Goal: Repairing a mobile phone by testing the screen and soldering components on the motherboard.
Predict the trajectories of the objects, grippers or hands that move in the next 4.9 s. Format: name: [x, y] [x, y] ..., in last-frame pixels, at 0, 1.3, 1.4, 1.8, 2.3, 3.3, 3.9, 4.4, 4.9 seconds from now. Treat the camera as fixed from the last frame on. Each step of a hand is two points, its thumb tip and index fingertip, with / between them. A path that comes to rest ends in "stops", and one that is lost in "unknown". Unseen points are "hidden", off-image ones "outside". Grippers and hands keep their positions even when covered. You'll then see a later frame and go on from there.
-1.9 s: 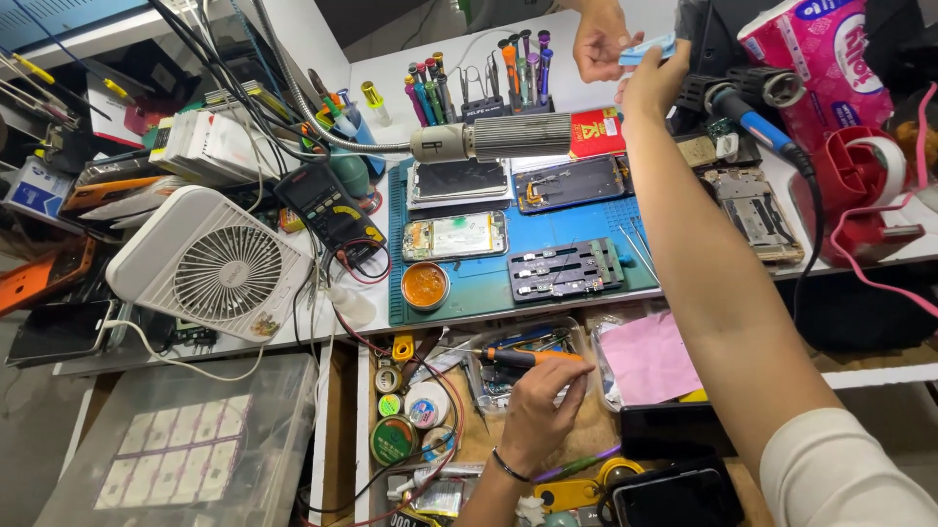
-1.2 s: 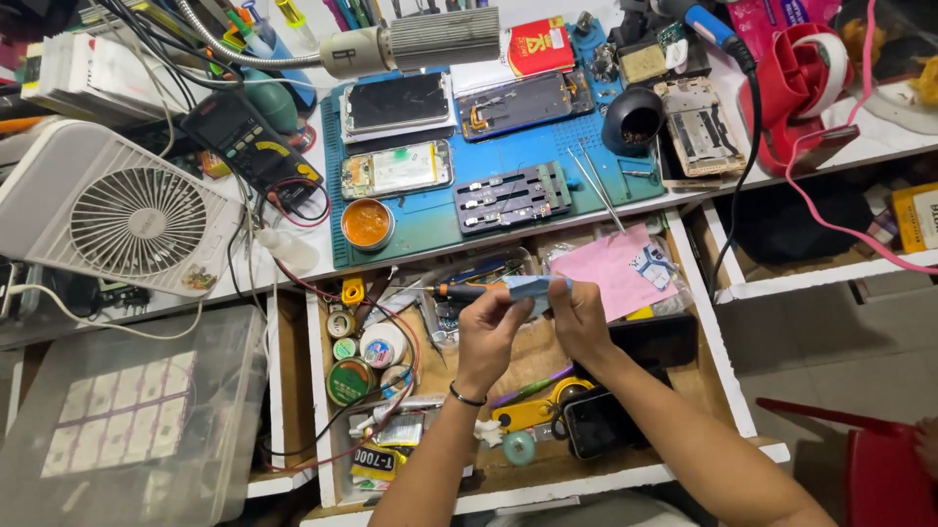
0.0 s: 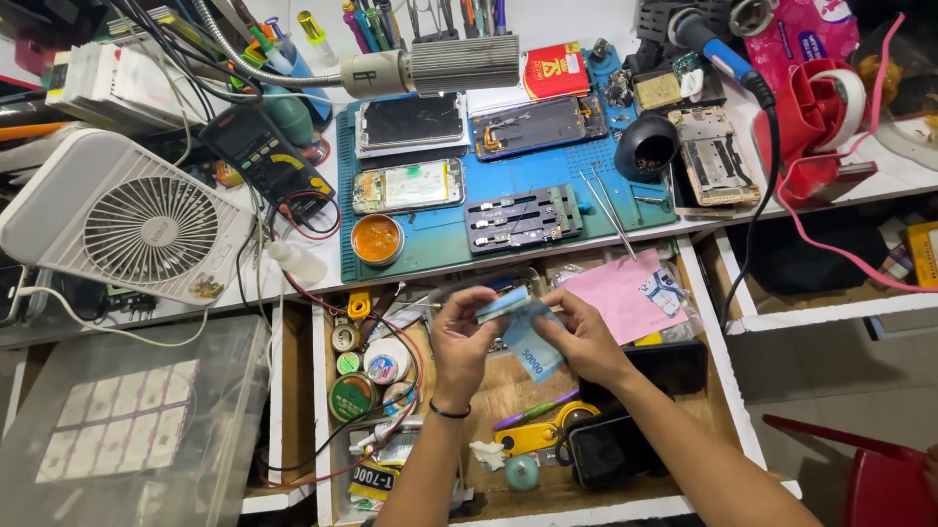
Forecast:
folded blue banknotes: [520, 325] [560, 334] [555, 330] [544, 318] [539, 329] [527, 343] [529, 345] [525, 350] [523, 317]
left hand: [512, 312]/[494, 293] [534, 329]/[543, 316] [525, 327]/[539, 313] [530, 320]/[522, 297] [522, 314]/[521, 310] [520, 314]/[516, 313] [518, 310]/[519, 317] stops
right hand: [532, 323]/[531, 312] [566, 275]/[547, 314] [570, 278]/[539, 301] [573, 310]/[543, 300] [536, 313]/[540, 338] [512, 338]/[518, 340] [522, 325]/[534, 351] [517, 346]/[524, 357] [533, 316]/[536, 338]

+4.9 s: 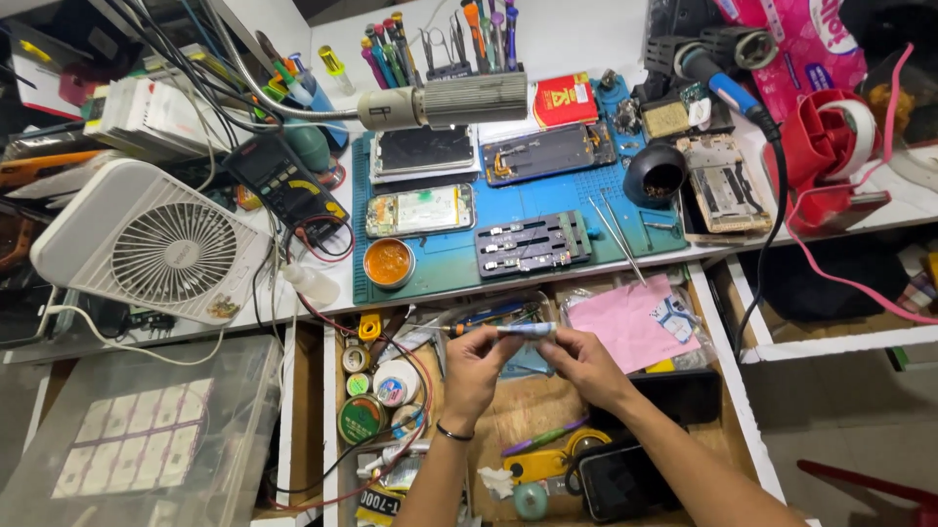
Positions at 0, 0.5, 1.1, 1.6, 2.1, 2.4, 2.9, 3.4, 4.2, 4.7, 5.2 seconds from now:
folded blue banknotes: [526, 344] [535, 328] [794, 353] [889, 345] [926, 330] [794, 336] [794, 336] hidden hidden hidden hidden
white wooden drawer with black cloth and yellow receipt book: [835, 296] [835, 296] [835, 296] [835, 296] [835, 296] [835, 296] [863, 304] [823, 256] [839, 245] stops
left hand: [527, 330]/[524, 337] [521, 333]/[523, 336] [426, 310]/[436, 306] [455, 318]/[464, 314] [467, 318]/[475, 315] [465, 321]/[474, 316] [480, 327]/[488, 321] [481, 326]/[489, 319] [468, 322]/[468, 305] [475, 322]/[479, 308] [480, 324]/[485, 313]
right hand: [539, 340]/[542, 363] [544, 327]/[550, 350] [823, 360]/[820, 379] [902, 357]/[876, 364] [933, 340]/outside [870, 347]/[927, 318] [876, 315]/[886, 301] [817, 330]/[840, 321] [618, 272]/[637, 250] [625, 265]/[631, 250] [628, 261]/[631, 248]

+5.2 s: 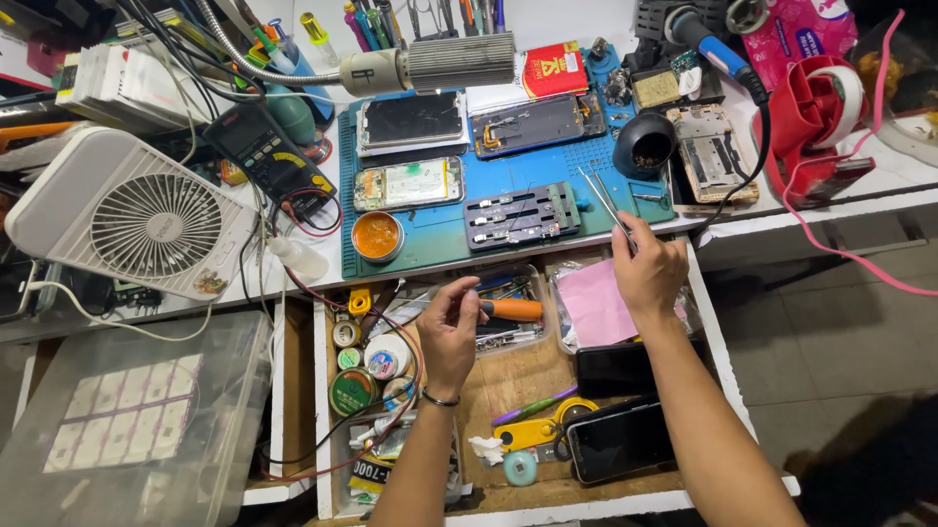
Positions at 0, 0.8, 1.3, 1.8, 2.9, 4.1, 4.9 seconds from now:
blue-handled soldering iron: [717, 50] [717, 50] [717, 50] [717, 50] [713, 50] [736, 246] [650, 280]
left hand: [470, 294]/[475, 283] [263, 353]/[218, 347] [406, 355]/[407, 329] [490, 310]/[499, 299] [458, 303]/[459, 279] [461, 306]/[462, 286] [653, 269]/[662, 261]
right hand: [617, 232]/[620, 219] [619, 261]/[632, 230] [606, 283]/[633, 252] [605, 280]/[627, 249] [691, 99]/[778, 74] [740, 258]/[752, 240] [652, 378]/[650, 329]

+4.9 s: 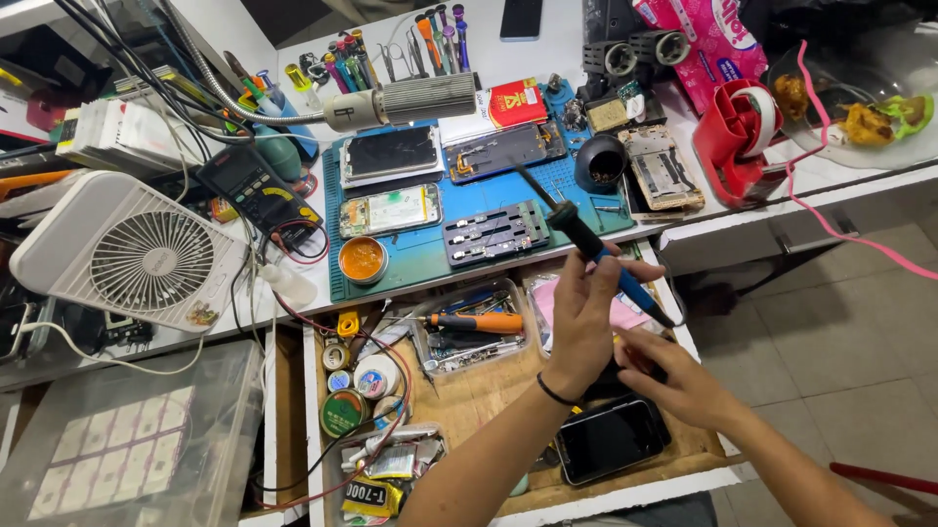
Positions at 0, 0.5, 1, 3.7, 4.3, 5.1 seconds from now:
white wooden drawer with black cloth and yellow receipt book: [791, 212] [810, 213] [796, 238] [723, 229] stops
blue-handled soldering iron: [598, 256] [556, 234] [418, 220] [692, 297] [650, 279] [641, 256]
left hand: [610, 258]/[618, 253] [570, 246]/[582, 233] [429, 270]/[469, 234] [729, 304]/[737, 296] [438, 387]/[453, 360] [357, 426]/[366, 406]
right hand: [627, 368]/[620, 322] [753, 251]/[778, 243] [780, 275]/[784, 281] [763, 356]/[797, 292] [678, 280]/[690, 273] [644, 255]/[640, 236]

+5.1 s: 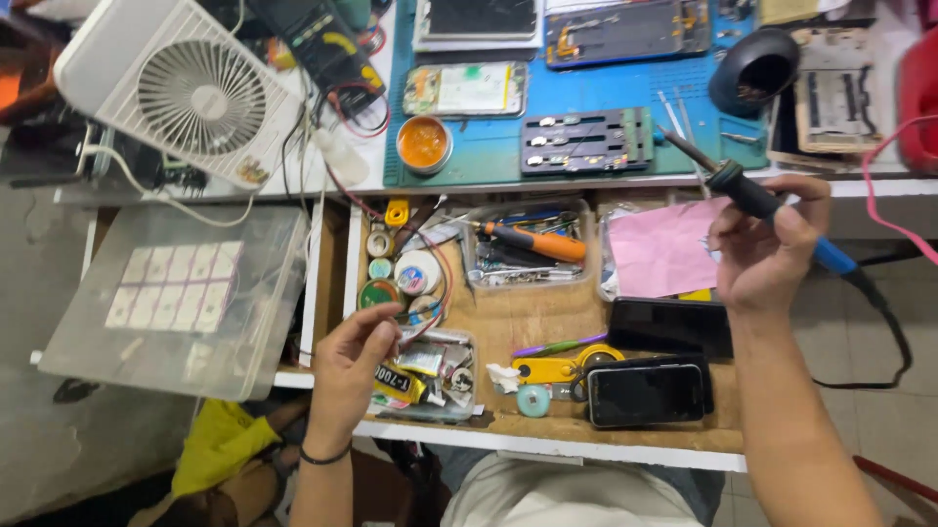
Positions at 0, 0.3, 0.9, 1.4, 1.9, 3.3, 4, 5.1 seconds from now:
blue-handled soldering iron: [777, 215] [760, 210] [756, 221] [775, 223] [771, 222] [778, 225] [779, 215] [787, 226]
left hand: [390, 328]/[403, 309] [440, 329]/[451, 310] [407, 342]/[416, 325] [383, 344]/[392, 326] [473, 314]/[479, 296] [513, 259]/[520, 261] [485, 236]/[501, 218] [506, 276]/[511, 213]
right hand: [776, 213]/[776, 186] [750, 206]/[759, 198] [735, 202]/[747, 204] [758, 205]/[765, 212] [756, 206]/[762, 213] [764, 199]/[763, 204] [761, 193]/[761, 200] [768, 199]/[770, 207]

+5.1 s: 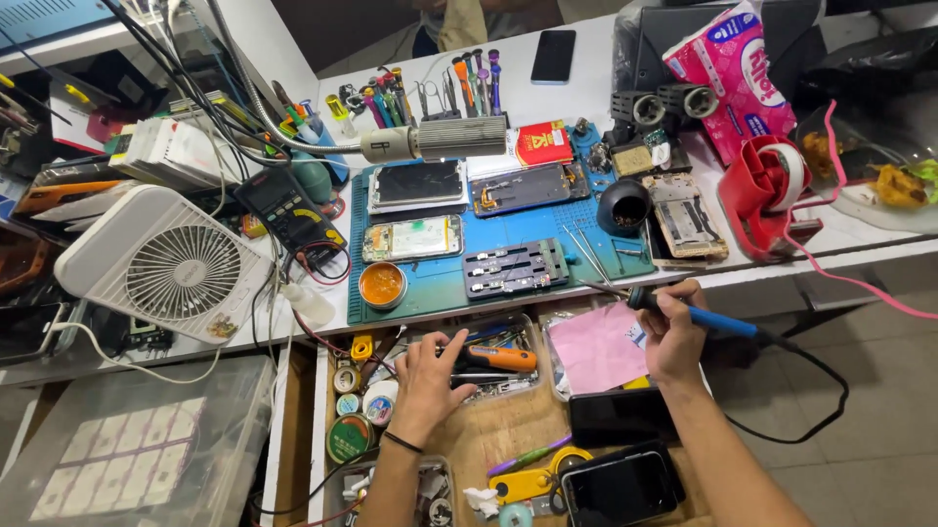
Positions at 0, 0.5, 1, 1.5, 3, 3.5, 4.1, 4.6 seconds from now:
left hand: [469, 391]/[465, 332] [494, 402]/[487, 344] [489, 386]/[481, 341] [489, 406]/[485, 396] [487, 402]/[479, 402] [495, 392]/[479, 395] [511, 392]/[501, 379] [427, 344]/[425, 323]

